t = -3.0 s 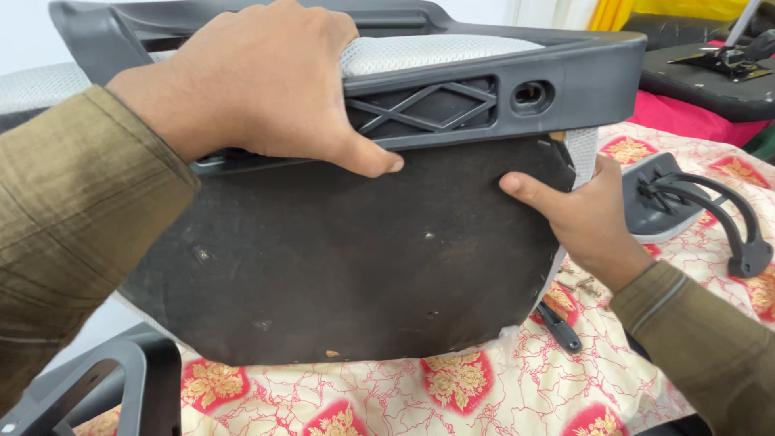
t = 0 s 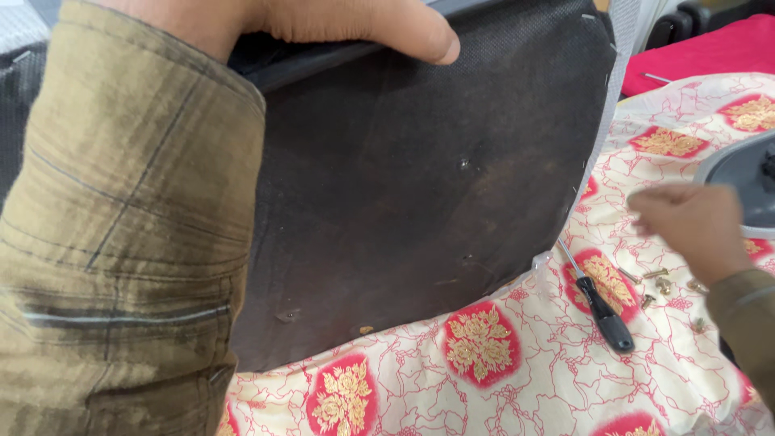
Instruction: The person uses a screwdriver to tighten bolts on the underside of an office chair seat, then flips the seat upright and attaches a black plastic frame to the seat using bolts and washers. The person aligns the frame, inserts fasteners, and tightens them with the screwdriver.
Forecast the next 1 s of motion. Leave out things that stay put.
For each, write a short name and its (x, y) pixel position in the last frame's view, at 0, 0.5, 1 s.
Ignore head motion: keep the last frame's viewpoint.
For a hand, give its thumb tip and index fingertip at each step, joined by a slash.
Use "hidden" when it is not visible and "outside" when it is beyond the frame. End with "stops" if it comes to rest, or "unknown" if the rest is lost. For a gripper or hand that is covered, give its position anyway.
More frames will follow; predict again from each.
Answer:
right hand: (637, 200)/(636, 199) outside outside

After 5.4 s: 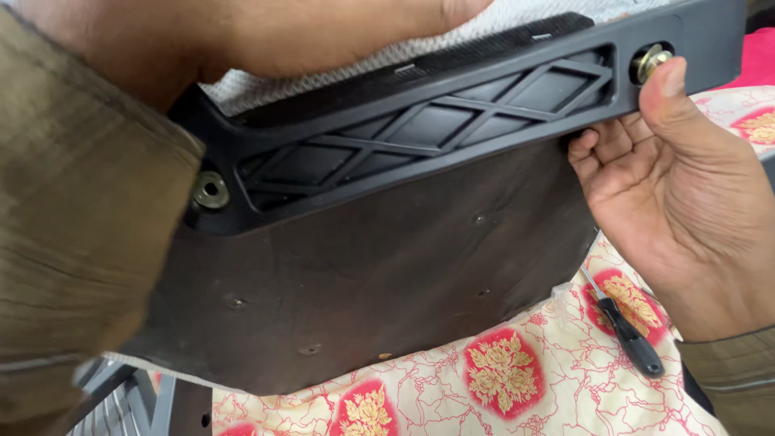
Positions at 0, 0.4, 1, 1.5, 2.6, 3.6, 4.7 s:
grey mesh chair seat with black underside: hidden (360, 276) (364, 249) (349, 252) (355, 263) (334, 245) (385, 246)
black plastic armrest frame: (424, 127) (424, 143) (422, 116) (422, 128) (439, 140) (420, 111) (502, 84)
brass bolt with washer: (654, 63) (652, 74) (641, 75) (650, 75) (647, 73) (635, 45) (638, 49)
right hand: (676, 67)/(645, 69) (675, 69)/(654, 84) (658, 70)/(645, 75) (652, 74)/(641, 84) (646, 81)/(623, 62) (628, 52)/(591, 34) (627, 55)/(566, 35)

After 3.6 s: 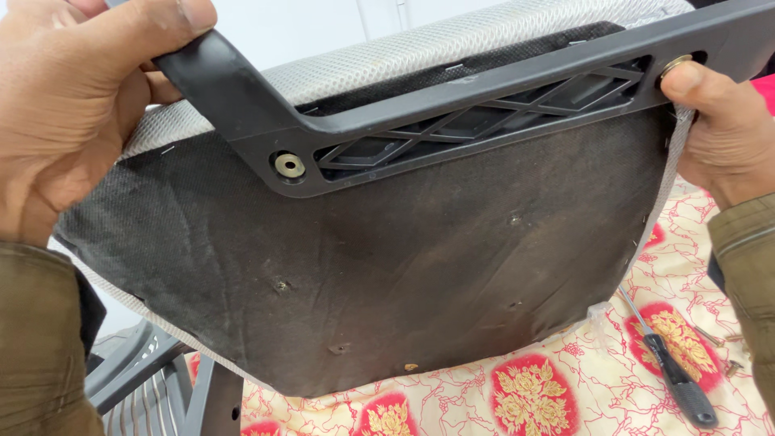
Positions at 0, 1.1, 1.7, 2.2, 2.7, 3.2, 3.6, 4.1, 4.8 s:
grey mesh chair seat with black underside: (381, 236) (425, 243) (414, 260) (421, 255) (425, 274) (430, 268) (434, 259) (424, 272) (426, 261)
black plastic armrest frame: (466, 121) (542, 100) (471, 153) (476, 140) (475, 151) (477, 151) (483, 141) (477, 153) (475, 177)
brass bolt with washer: (674, 67) (676, 71) (676, 69) (672, 72) (680, 93) (674, 108) (695, 94) (680, 101) (678, 101)
black-handled screwdriver: (668, 361) (668, 361) (668, 361) (668, 361) (668, 361) outside outside outside outside
left hand: (199, 11)/(213, 11) (579, 157)/(479, 60) (557, 148)/(452, 79) (561, 140)/(457, 74) (572, 154)/(482, 74) (566, 158)/(464, 72) (575, 149)/(474, 71) (575, 160)/(470, 88) (551, 170)/(459, 71)
right hand: (666, 73)/(631, 57) (663, 76)/(605, 57) (687, 74)/(615, 61) (660, 120)/(621, 103) (673, 354)/(691, 357) outside outside (714, 117)/(765, 38) (745, 10)/(687, 75)

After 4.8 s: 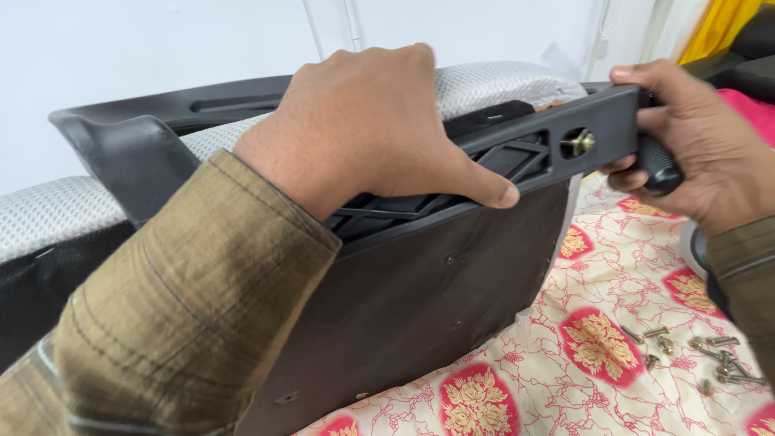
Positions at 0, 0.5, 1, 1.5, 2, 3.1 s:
grey mesh chair seat with black underside: (375, 297) (375, 299) (387, 299) (232, 201) (221, 208) (233, 216)
black plastic armrest frame: (418, 208) (289, 70) (297, 73) (315, 50) (92, 333) (91, 324)
brass bolt with washer: (581, 143) (523, 158) (527, 159) (530, 143) (509, 163) hidden
black-handled screwdriver: (654, 151) (594, 116) (594, 120) (659, 119) hidden (652, 200)
left hand: (486, 206)/(398, 112) (497, 183)/(420, 109) (529, 195)/(431, 107) (557, 172)/(454, 118) (535, 184)/(469, 115) (542, 179)/(478, 136)
right hand: (622, 71)/(585, 118) (586, 63)/(562, 89) (588, 56)/(572, 84) (660, 79)/(633, 96) (644, 126)/(624, 135) (646, 125)/(626, 131)

